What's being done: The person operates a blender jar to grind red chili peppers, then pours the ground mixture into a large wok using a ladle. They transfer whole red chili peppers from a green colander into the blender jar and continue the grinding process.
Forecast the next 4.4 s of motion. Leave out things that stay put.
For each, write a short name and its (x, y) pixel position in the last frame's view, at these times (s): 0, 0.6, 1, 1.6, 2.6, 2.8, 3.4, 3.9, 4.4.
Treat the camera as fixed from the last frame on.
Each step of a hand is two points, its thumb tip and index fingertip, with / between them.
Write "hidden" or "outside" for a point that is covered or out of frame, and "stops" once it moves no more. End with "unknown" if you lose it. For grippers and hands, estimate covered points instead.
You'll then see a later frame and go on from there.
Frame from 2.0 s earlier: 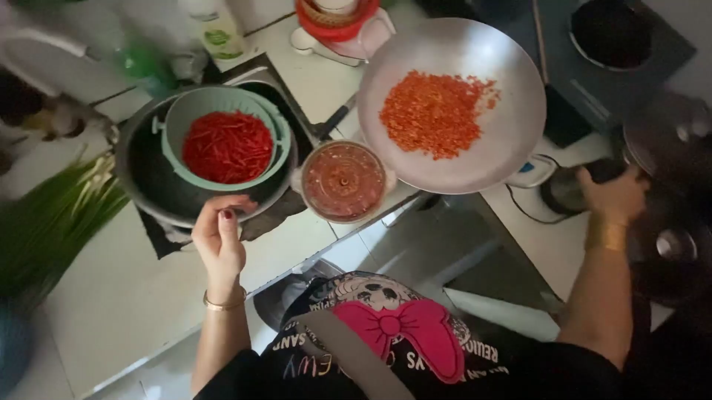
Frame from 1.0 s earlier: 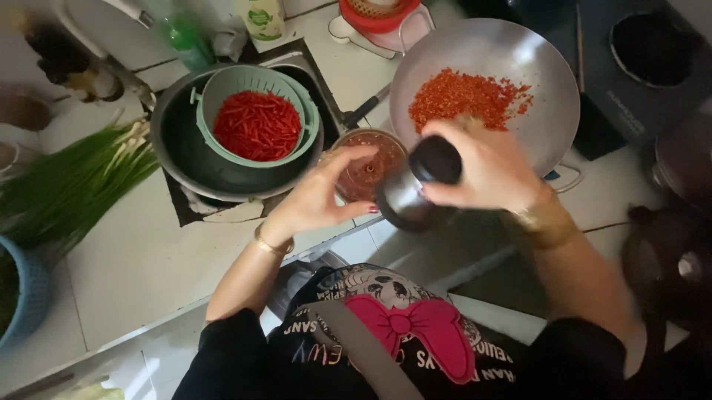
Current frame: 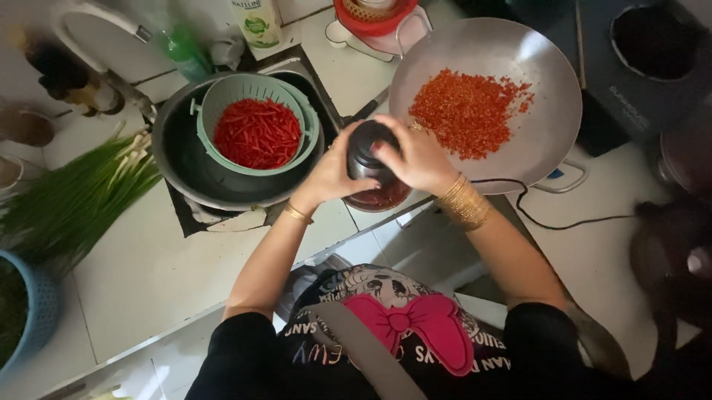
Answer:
black and steel blender motor head: (373, 153) (374, 151) (377, 152) (368, 139) (368, 137) (369, 137) (371, 136) stops
left hand: (381, 187)/(366, 119) (381, 182)/(360, 122) (382, 189)/(367, 123) (377, 171)/(356, 113) stops
right hand: (375, 148)/(372, 117) (365, 129)/(360, 117) (373, 128)/(368, 118) (359, 114)/(358, 105) (363, 113)/(361, 104) (364, 113)/(362, 104) (367, 113)/(365, 105) stops

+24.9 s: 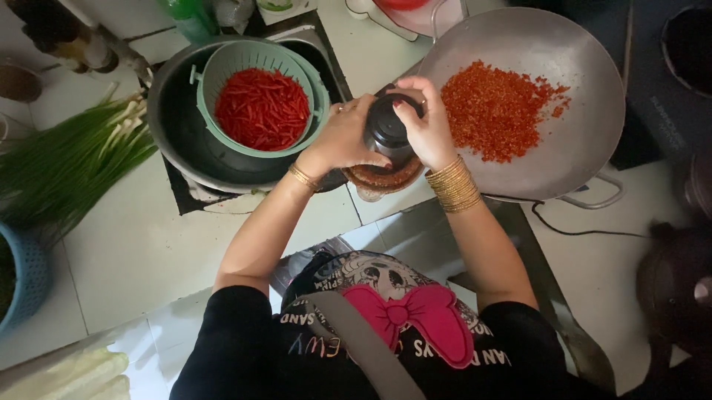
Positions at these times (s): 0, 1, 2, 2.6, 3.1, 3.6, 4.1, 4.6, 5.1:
black and steel blender motor head: (392, 128) (393, 129) (398, 134) (395, 134) (395, 134) (395, 134) (394, 134) (401, 134) outside
left hand: (388, 167)/(380, 107) (391, 165)/(377, 85) (401, 144)/(382, 94) (400, 152)/(386, 100) (400, 152)/(386, 101) (398, 151)/(385, 95) (394, 154)/(386, 93) (329, 210)/(331, 219) (338, 218)/(334, 230)
right hand: (396, 99)/(400, 83) (400, 105)/(401, 84) (406, 102)/(404, 80) (404, 106)/(407, 81) (404, 106)/(405, 81) (404, 105)/(403, 80) (389, 112)/(397, 74) (388, 147)/(389, 75) outside

